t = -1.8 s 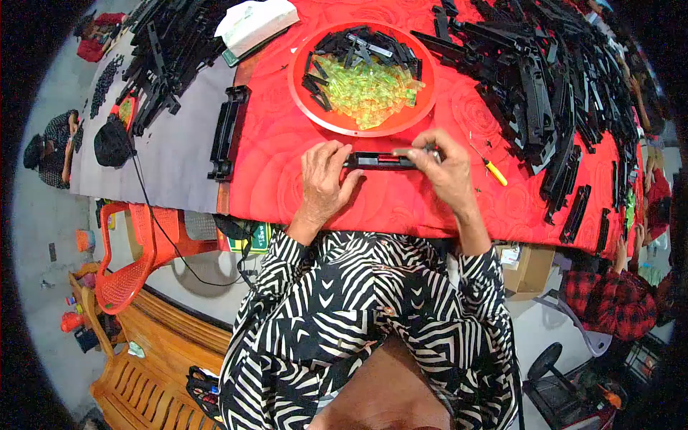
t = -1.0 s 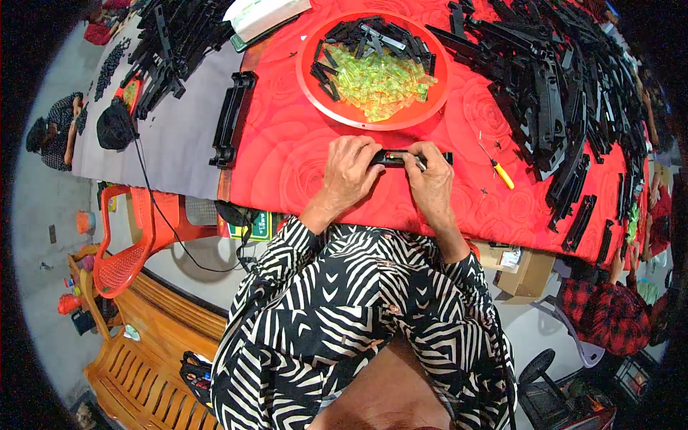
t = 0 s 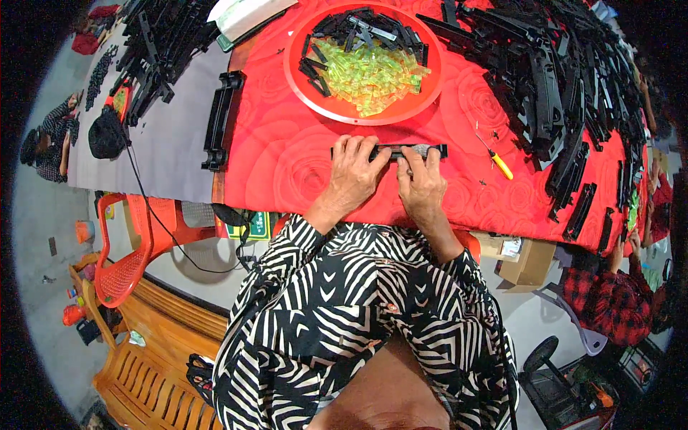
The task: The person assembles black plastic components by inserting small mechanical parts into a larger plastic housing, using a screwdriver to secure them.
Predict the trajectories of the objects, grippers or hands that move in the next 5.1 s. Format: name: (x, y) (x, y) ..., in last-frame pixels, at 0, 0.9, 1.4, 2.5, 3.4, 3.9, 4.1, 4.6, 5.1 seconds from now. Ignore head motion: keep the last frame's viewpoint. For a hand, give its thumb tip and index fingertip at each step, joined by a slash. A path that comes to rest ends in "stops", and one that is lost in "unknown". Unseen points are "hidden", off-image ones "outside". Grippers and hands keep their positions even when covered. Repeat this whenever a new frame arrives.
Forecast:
screwdriver with gray wrapped handle: (421, 152) (454, 156) (422, 146) (448, 146) (456, 142) hidden hidden hidden (418, 186)
small black plastic cover strip: hidden hidden hidden hidden hidden hidden hidden (368, 59) (389, 180)
left hand: (379, 166)/(388, 149) (378, 166)/(389, 150) (382, 165)/(394, 151) (384, 163)/(388, 151) (385, 163)/(383, 154) (389, 162)/(385, 154) (394, 163)/(387, 152) (391, 161)/(387, 150) (383, 181)/(378, 176)
right hand: (400, 161)/(404, 149) (472, 137)/(444, 131) (439, 129)/(418, 124) (465, 133)/(449, 122) (468, 129)/(453, 119) (347, 65)/(348, 59) (330, 66)/(335, 59) (362, 62)/(372, 57) (404, 181)/(408, 179)

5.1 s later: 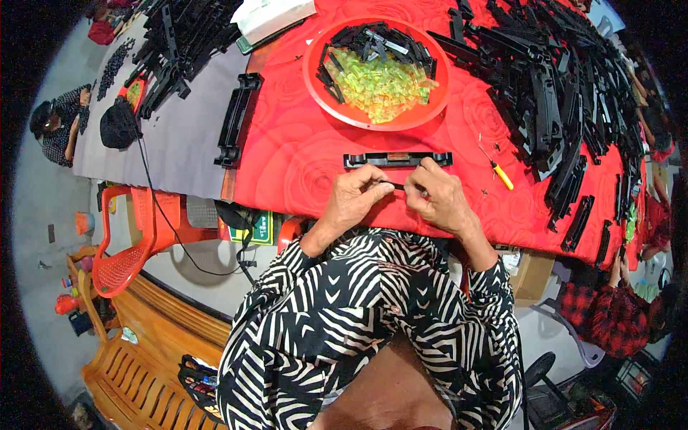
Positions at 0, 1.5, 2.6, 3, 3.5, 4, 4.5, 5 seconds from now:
screwdriver with gray wrapped handle: (424, 192) (428, 164) (424, 163) (427, 163) (426, 162) (424, 162) (418, 162) (424, 156)
small black plastic cover strip: (396, 186) (394, 161) (395, 161) (396, 161) (394, 160) (399, 161) stops
left hand: (390, 187)/(386, 183) (377, 174)/(373, 162) (379, 172)/(382, 161) (377, 171)/(384, 162) (377, 171)/(382, 161) (389, 161)/(379, 157) (395, 159)/(378, 158) (397, 160)/(378, 157)
right hand: (410, 188)/(414, 186) (413, 158)/(418, 162) (415, 156)/(422, 160) (413, 157)/(422, 161) (415, 157)/(422, 160) (416, 157)/(423, 161) (412, 155)/(417, 158) (455, 154)/(444, 152)

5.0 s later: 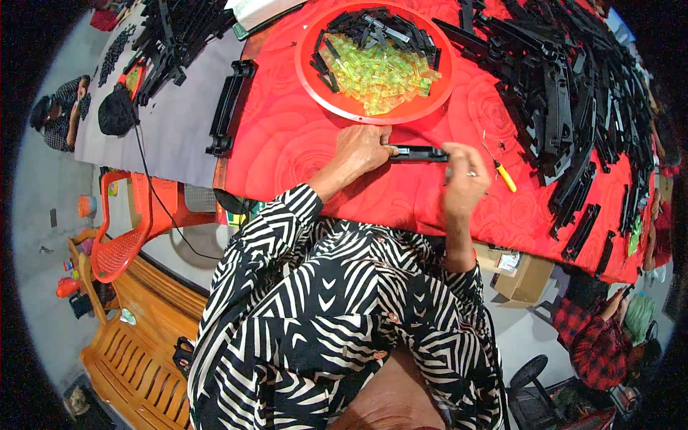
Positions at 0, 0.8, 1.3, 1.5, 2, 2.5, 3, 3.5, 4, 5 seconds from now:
long black plastic housing: (393, 153) (399, 155) (400, 154) (400, 154) (400, 156) (400, 152) (401, 155) (399, 154) (384, 166) (374, 166)
screwdriver with gray wrapped handle: (424, 150) (435, 141) (433, 141) (438, 143) (430, 146) (433, 139) (428, 141) (445, 156) (449, 168) (458, 196)
left hand: (396, 153)/(376, 148) (402, 154)/(382, 151) (405, 152)/(385, 151) (406, 152)/(386, 148) (407, 152)/(388, 141) (409, 150)/(389, 140) (410, 147)/(392, 139) (396, 153)/(384, 148) (380, 164)/(367, 157) (372, 164)/(372, 155)
right hand: (457, 150)/(446, 147) (444, 130)/(432, 119) (444, 130)/(431, 124) (449, 132)/(437, 125) (441, 132)/(425, 131) (444, 126)/(430, 125) (438, 125)/(422, 127) (441, 154)/(441, 132) (410, 180)/(417, 165) (482, 186)/(463, 176)

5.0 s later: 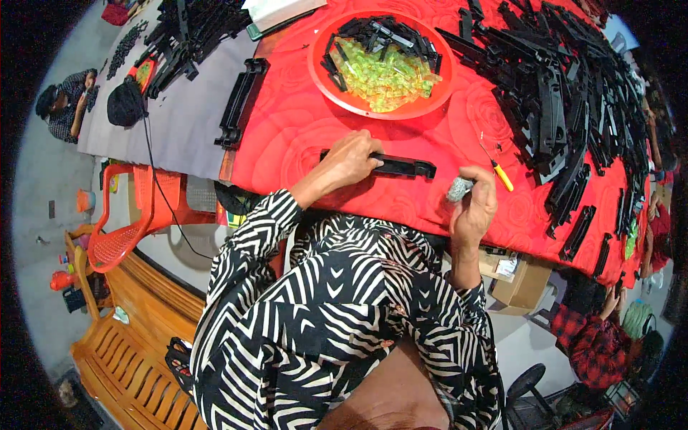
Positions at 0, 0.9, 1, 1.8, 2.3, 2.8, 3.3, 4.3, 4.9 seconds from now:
long black plastic housing: (378, 164) (385, 161) (385, 161) (385, 164) (386, 162) (386, 162) (388, 159) (404, 183) (368, 151)
screwdriver with gray wrapped handle: (459, 190) (418, 160) (418, 160) (414, 162) (423, 159) (415, 156) (412, 155) (447, 177) (459, 152)
left hand: (376, 163)/(377, 154) (386, 162)/(376, 151) (387, 162)/(377, 151) (387, 166)/(377, 156) (389, 164)/(377, 155) (390, 163)/(381, 155) (391, 163)/(381, 154) (398, 186)/(388, 183) (374, 149)/(362, 141)
right hand: (482, 181)/(464, 172) (436, 146)/(413, 137) (435, 148)/(413, 138) (433, 148)/(409, 144) (440, 145)/(417, 143) (431, 142)/(410, 141) (427, 139)/(404, 142) (435, 165)/(438, 158) (476, 149)/(465, 140)

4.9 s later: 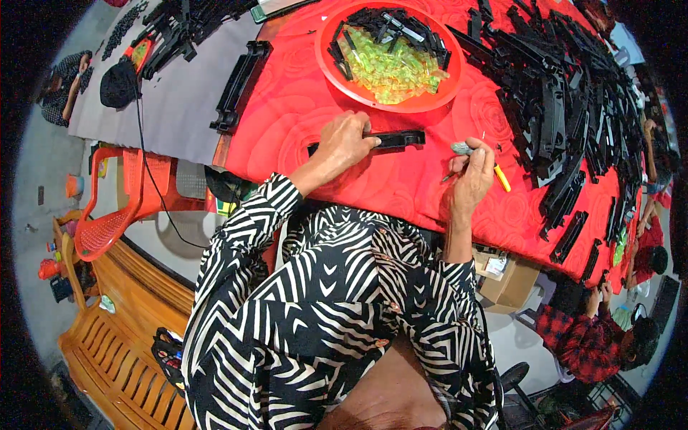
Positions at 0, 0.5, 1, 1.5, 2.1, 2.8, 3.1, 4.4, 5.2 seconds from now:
long black plastic housing: (368, 143) (371, 144) (377, 159) (375, 160) (376, 163) (378, 158) stops
screwdriver with gray wrapped handle: (461, 149) (439, 159) (418, 155) (410, 157) (402, 161) (412, 154) (410, 152) (433, 153) (434, 152)
left hand: (375, 141)/(362, 132) (371, 158)/(374, 141) (374, 169)/(383, 158) (376, 169)/(382, 160) (374, 172)/(380, 165) (378, 165)/(379, 160) (376, 166)/(379, 159) (374, 163)/(386, 156) (374, 161)/(385, 156)
right hand: (478, 148)/(467, 139) (465, 135)/(436, 135) (441, 136)/(414, 133) (430, 139)/(402, 138) (418, 147)/(395, 147) (435, 139)/(410, 136) (431, 137)/(405, 135) (458, 137)/(436, 135) (458, 138)/(437, 135)

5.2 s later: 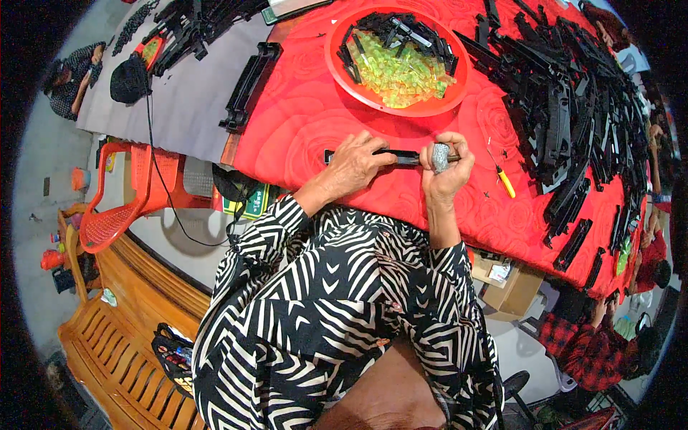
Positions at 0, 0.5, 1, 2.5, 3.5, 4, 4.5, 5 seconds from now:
long black plastic housing: (384, 157) (385, 160) (385, 164) (241, 84) (242, 81) (240, 79) (248, 79) (248, 79)
screwdriver with gray wrapped handle: (440, 157) (440, 161) (414, 194) (413, 178) (501, 189) hidden hidden hidden
long black plastic housing: (569, 213) (569, 213) (569, 213) (569, 213) (569, 213) (570, 213) (575, 212) (396, 149)
left hand: (380, 164)/(392, 160) (375, 167)/(379, 159) (370, 171)/(373, 164) (270, 99)/(263, 100) (262, 91)/(253, 92) (259, 91)/(249, 92) (270, 85)/(259, 86) (365, 156)/(353, 122)
right hand: (465, 143)/(443, 140) (467, 146)/(445, 143) (412, 170)/(401, 169) (410, 177)/(405, 165) (494, 180)/(495, 175) (546, 230)/(554, 245) (551, 224)/(554, 226) (435, 177)/(441, 159)

